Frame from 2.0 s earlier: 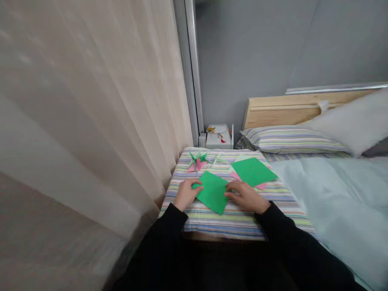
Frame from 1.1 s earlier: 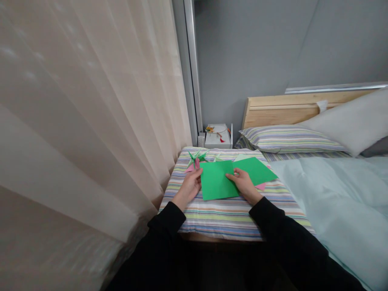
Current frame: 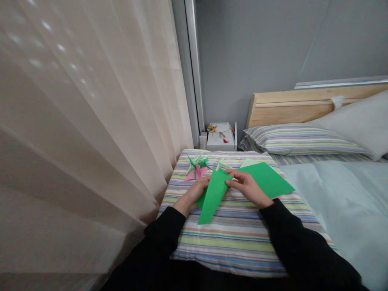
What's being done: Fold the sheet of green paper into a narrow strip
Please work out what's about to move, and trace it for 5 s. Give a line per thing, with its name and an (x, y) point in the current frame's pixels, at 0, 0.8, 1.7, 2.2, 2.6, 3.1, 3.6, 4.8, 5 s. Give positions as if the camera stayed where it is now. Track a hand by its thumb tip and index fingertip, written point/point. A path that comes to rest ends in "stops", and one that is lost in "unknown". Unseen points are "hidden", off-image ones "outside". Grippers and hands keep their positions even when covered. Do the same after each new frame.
green paper sheet: (214, 194) (217, 193) (224, 191) (226, 196) (229, 192) (233, 198) (227, 194) stops
left hand: (219, 179)/(225, 180) (217, 180)/(222, 176) (227, 176)/(228, 174) (227, 175)/(223, 177) (224, 174)/(219, 173) (226, 178)/(223, 173) (225, 175)/(222, 170) stops
right hand: (225, 181)/(229, 186) (230, 183)/(226, 186) (229, 173)/(230, 174) (229, 175)/(234, 180) (230, 173)/(232, 177) (228, 177)/(229, 179) (227, 180)/(229, 179) (232, 173)/(236, 181) (232, 173)/(237, 181)

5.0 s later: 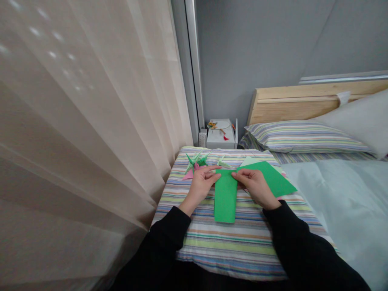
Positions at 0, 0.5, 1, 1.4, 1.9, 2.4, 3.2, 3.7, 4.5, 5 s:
green paper sheet: (226, 196) (222, 201) (220, 186) (233, 191) (229, 192) (229, 194) (224, 193) stops
left hand: (224, 175)/(223, 169) (223, 176)/(222, 176) (210, 165)/(210, 167) (233, 194)/(233, 194) (228, 183)/(229, 183) (229, 183)/(229, 183) (225, 179)/(226, 180) (226, 179)/(227, 181) (223, 176)/(222, 169) (223, 175)/(221, 169)
right hand: (232, 173)/(237, 181) (224, 181)/(230, 187) (227, 188)/(231, 183) (232, 175)/(239, 164) (229, 176)/(234, 174) (229, 176)/(234, 175) (229, 173)/(233, 179) stops

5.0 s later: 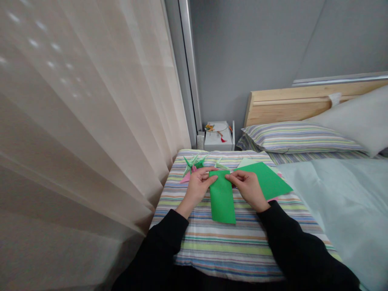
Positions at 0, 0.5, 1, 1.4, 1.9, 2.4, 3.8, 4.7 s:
green paper sheet: (222, 197) (222, 197) (221, 198) (221, 199) (217, 198) (212, 203) (220, 183) (219, 186)
left hand: (220, 177)/(218, 171) (219, 177)/(218, 171) (221, 177)/(219, 179) (218, 175)/(210, 184) (215, 172)/(213, 177) (220, 177)/(219, 180) (210, 169)/(211, 165) (214, 173)/(212, 166)
right hand: (225, 176)/(228, 182) (225, 175)/(228, 183) (222, 178)/(233, 186) (223, 178)/(234, 186) (222, 179)/(231, 187) (221, 183)/(227, 190) (224, 178)/(227, 183) (223, 181)/(223, 183)

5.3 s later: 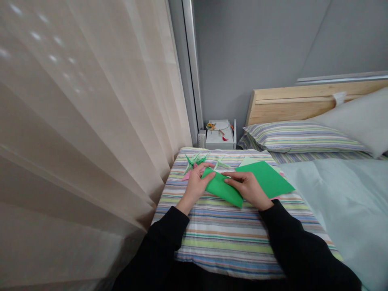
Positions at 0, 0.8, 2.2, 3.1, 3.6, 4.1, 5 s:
green paper sheet: (223, 188) (229, 185) (221, 194) (222, 192) (221, 207) (221, 196) (222, 173)
left hand: (216, 173)/(215, 168) (221, 180)/(215, 177) (222, 175)/(217, 177) (218, 173)/(214, 172) (219, 177)/(219, 178) (212, 169)/(212, 172) unknown
right hand: (224, 180)/(220, 175) (231, 173)/(236, 167) (225, 175)/(232, 172) (226, 171)/(232, 180) (214, 182)/(218, 189) (218, 185)/(231, 190) (225, 170)/(230, 176)

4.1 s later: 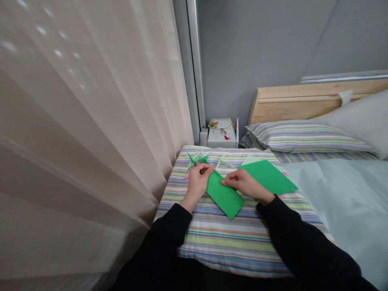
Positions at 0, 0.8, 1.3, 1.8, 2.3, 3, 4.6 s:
green paper sheet: (224, 194) (225, 171) (216, 179) (217, 181) (220, 183) (219, 200) (217, 186)
right hand: (220, 183)/(233, 188) (228, 168)/(233, 174) (221, 176)/(226, 179) (221, 175)/(226, 180) (223, 173)/(228, 178) (217, 184)/(224, 189) (232, 166)/(231, 172)

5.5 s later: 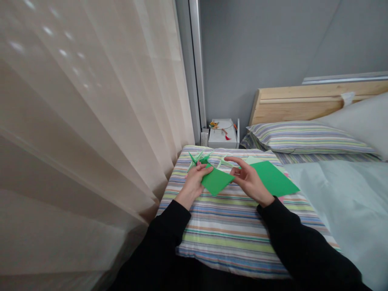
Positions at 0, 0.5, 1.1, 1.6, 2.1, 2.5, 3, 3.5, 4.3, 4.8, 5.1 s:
green paper sheet: (216, 179) (226, 182) (225, 187) (225, 202) (213, 175) (222, 172) (223, 182) (225, 187) (229, 207) (221, 184) (220, 178)
left hand: (215, 168)/(209, 167) (217, 165)/(218, 174) (224, 171)/(220, 175) (224, 175)/(221, 177) (209, 163)/(208, 165) (221, 172)/(220, 174) (217, 167)/(213, 176) (220, 169)/(217, 176) (228, 181)/(221, 184) (210, 165)/(208, 167) (207, 163)/(204, 168)
right hand: (228, 176)/(225, 163) (227, 170)/(235, 177) (227, 170)/(232, 178) (221, 179)/(227, 187) (233, 169)/(232, 175) (233, 166)/(235, 172) (229, 170)/(233, 175) (228, 171)/(233, 177) (222, 184)/(228, 189) (233, 176)/(237, 181) (238, 171)/(241, 176)

